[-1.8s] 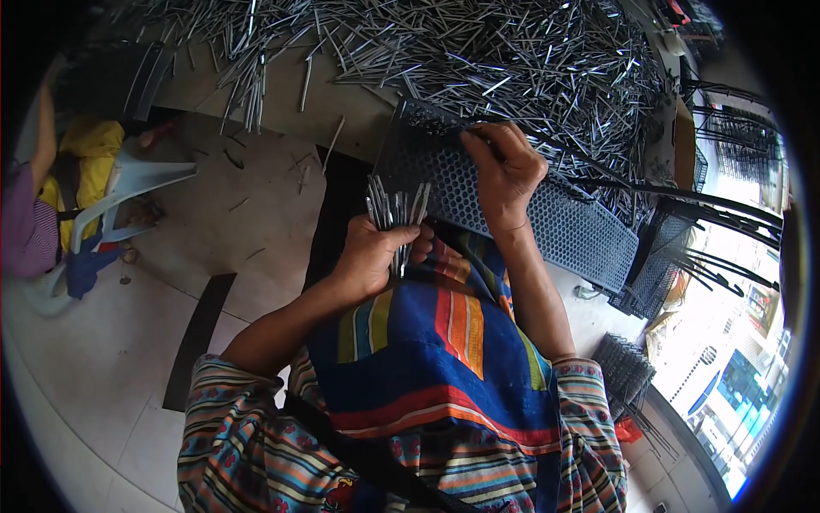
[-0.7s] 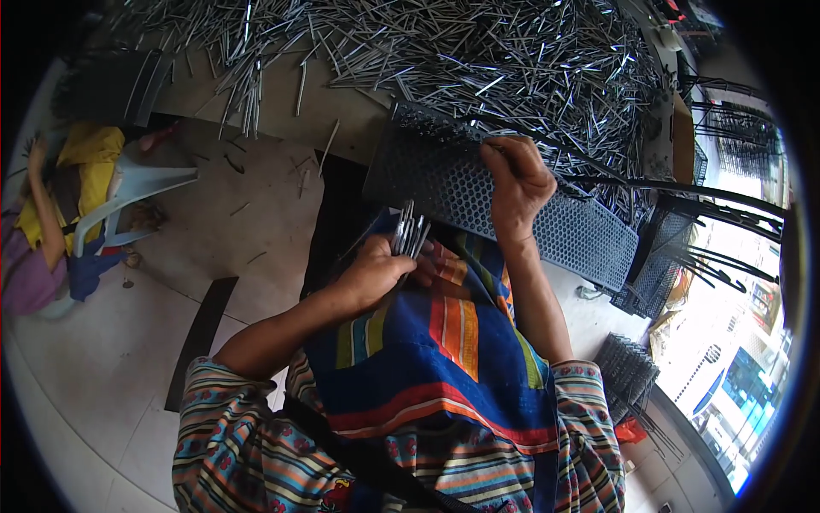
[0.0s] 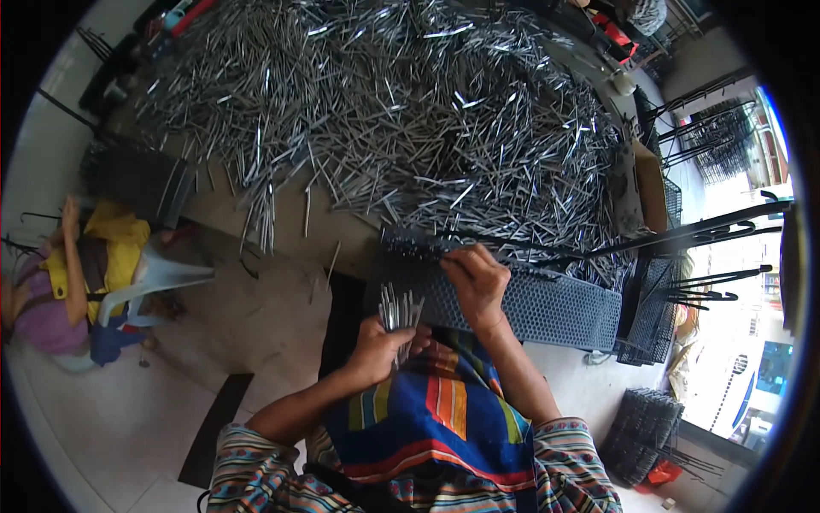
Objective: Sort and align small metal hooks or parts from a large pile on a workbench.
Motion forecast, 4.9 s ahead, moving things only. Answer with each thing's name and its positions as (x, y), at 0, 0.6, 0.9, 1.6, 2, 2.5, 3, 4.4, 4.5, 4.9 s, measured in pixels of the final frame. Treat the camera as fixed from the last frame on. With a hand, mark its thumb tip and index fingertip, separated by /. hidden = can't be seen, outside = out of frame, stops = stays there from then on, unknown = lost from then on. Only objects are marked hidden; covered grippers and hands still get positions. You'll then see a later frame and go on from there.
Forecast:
small bundle of thin metal strips: (400, 317) (395, 304) (395, 298) (399, 308) (390, 319) (405, 319) (408, 315) (413, 312) stops
left hand: (412, 332)/(420, 321) (412, 322)/(417, 309) (409, 316)/(414, 303) (416, 325)/(421, 309) (405, 330)/(413, 320) (413, 341)/(422, 336) (422, 329)/(429, 322) (429, 326)/(433, 317) stops
right hand: (449, 263)/(452, 256) (437, 266)/(441, 260) (435, 262)/(439, 259) (422, 306)/(424, 313) (421, 311)/(425, 318) (495, 271)/(492, 267) (476, 270)/(478, 263) (461, 268)/(464, 259) (458, 267)/(461, 259) (455, 264)/(454, 253)

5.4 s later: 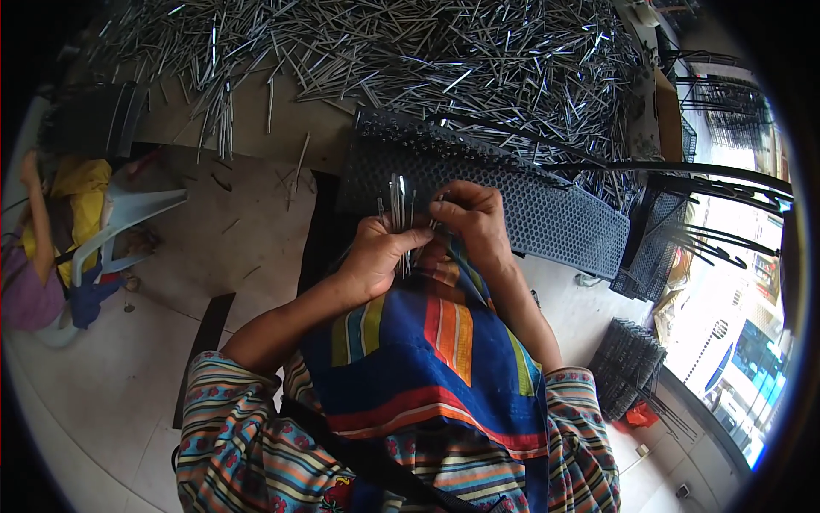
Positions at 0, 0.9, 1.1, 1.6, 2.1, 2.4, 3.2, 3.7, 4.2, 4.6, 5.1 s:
small bundle of thin metal strips: (402, 214) (409, 214) (418, 221) (413, 219) (415, 216) (416, 218) (410, 217) (412, 217) (420, 206) (422, 207) (425, 211)
left hand: (426, 225)/(432, 223) (423, 228)/(433, 227) (432, 231)/(441, 232) (430, 228)/(442, 231) (425, 230)/(436, 220) (424, 231)/(436, 221) (428, 231)/(432, 219) (425, 230)/(429, 220) (435, 219)/(439, 209) (437, 219)/(440, 208) (441, 225)/(446, 214)
right hand: (436, 205)/(434, 202) (459, 186)/(462, 178) (434, 217)/(437, 214) (455, 202)/(453, 205) (505, 171)/(507, 163) (503, 176)/(505, 166) (506, 185)/(508, 173) (504, 176)/(507, 165) (484, 167)/(485, 154) (487, 173)/(482, 148) (492, 170)/(489, 147)

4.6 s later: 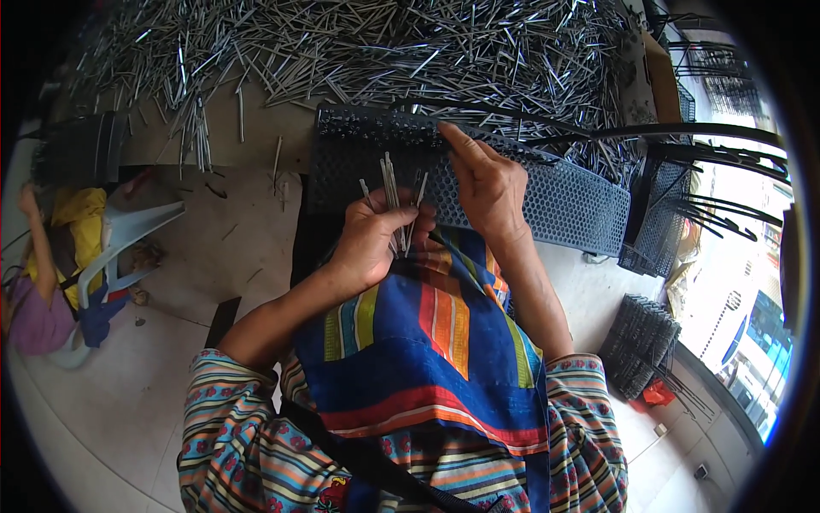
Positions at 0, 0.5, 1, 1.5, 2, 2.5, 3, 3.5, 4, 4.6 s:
small bundle of thin metal strips: (396, 198) (399, 202) (391, 199) (405, 203) (420, 227) (425, 209) (417, 200) (444, 223) (430, 217) (446, 208)
left hand: (412, 209)/(415, 197) (417, 215)/(422, 203) (412, 213)/(415, 200) (425, 217)/(434, 214) (425, 246)/(439, 249) (428, 220)/(440, 223) (422, 221)/(431, 215) (451, 242)/(463, 242) (445, 219)/(459, 224) (443, 215)/(455, 215)
right hand: (461, 155)/(452, 130) (466, 151)/(461, 128) (455, 155)/(448, 136) (446, 198)/(444, 200) (502, 156)/(500, 151) (480, 161)/(480, 152) (465, 169)/(467, 167) (463, 216)/(459, 223) (494, 195)/(490, 202) (512, 168)/(516, 160)

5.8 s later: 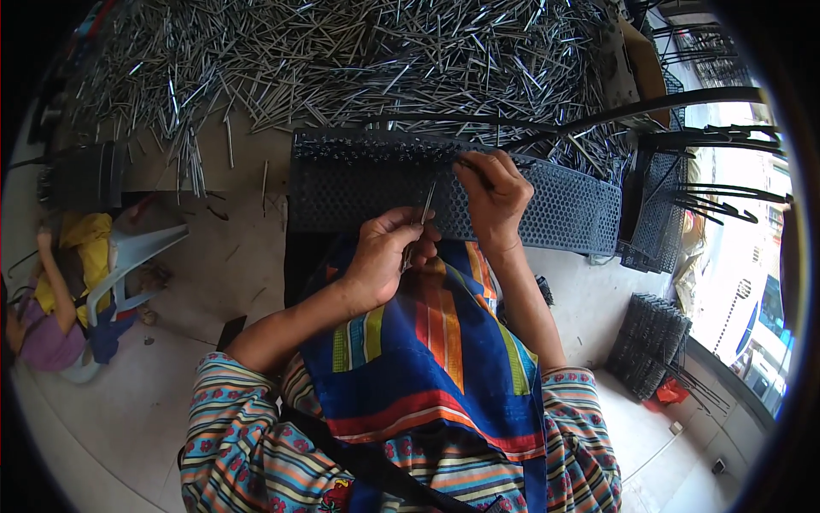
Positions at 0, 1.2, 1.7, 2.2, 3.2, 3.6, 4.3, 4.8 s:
small bundle of thin metal strips: (422, 221) (424, 212) (461, 210) hidden hidden hidden hidden hidden
left hand: (419, 226)/(431, 218) (426, 221)/(439, 211) (457, 219)/(462, 221) (443, 214)/(449, 209) (448, 219)/(451, 212) (446, 217)/(452, 207) (286, 56)/(274, 38) outside
right hand: (466, 168)/(467, 159) (463, 181)/(464, 162) (472, 193)/(471, 192) (498, 173)/(504, 172) (511, 172)/(517, 168) (489, 162)/(494, 156) (497, 198)/(503, 180) (488, 206)/(497, 187)

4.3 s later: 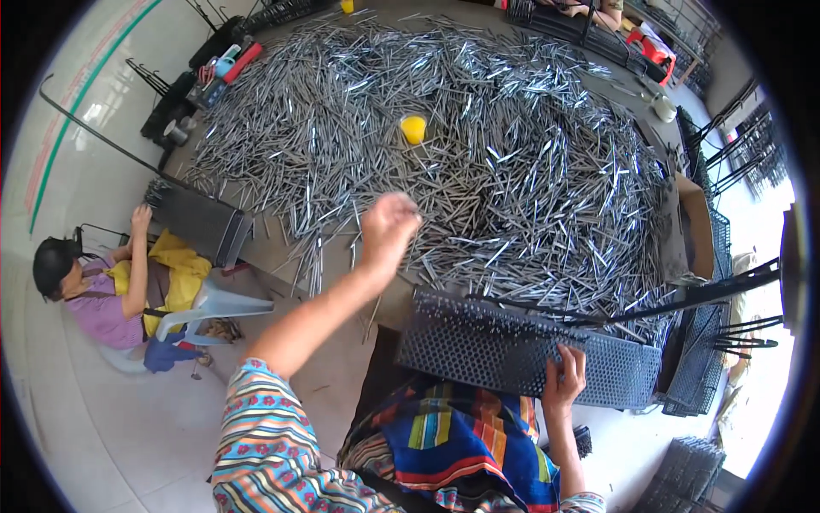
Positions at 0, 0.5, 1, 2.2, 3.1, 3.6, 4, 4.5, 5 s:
plastic cup of yellow drink: (413, 128) (413, 128) (415, 121) (259, 240) stops
left hand: (421, 220)/(414, 200) (426, 138)/(389, 108) (424, 130)/(394, 109) (270, 242)/(242, 236) (287, 241)/(253, 232) (304, 253)/(267, 230) (388, 292)/(381, 271) (386, 296)/(380, 277) (390, 296)/(383, 278)
right hand: (555, 362)/(563, 348) (547, 367)/(557, 354) (548, 369)/(557, 356) (556, 358)/(562, 345) (562, 359)/(567, 346) (442, 270)/(448, 249) (510, 146)/(514, 142) (513, 116)/(527, 113) (516, 115)/(527, 111)

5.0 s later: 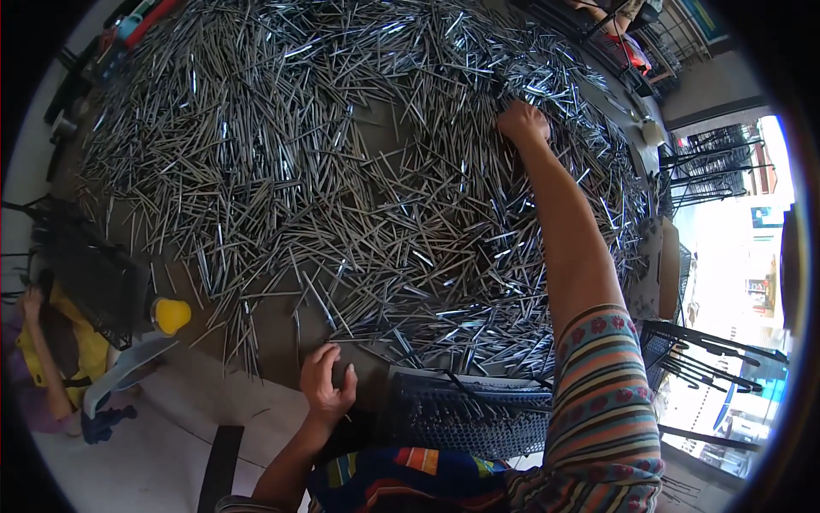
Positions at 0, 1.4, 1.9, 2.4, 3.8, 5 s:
thick bundle of thin metal strips: hidden (248, 268) (249, 260) (271, 261) (328, 273) (450, 500)
left hand: (347, 367)/(337, 350) (274, 273)/(250, 247) (328, 329)/(271, 293) (319, 306)/(300, 268) (345, 270)/(316, 245) (464, 499)/(475, 483)
right hand: (506, 118)/(517, 114) (268, 303)/(263, 279) (266, 296)/(265, 269) (274, 289)/(271, 270) (328, 299)/(334, 259) (462, 504)/(459, 499)

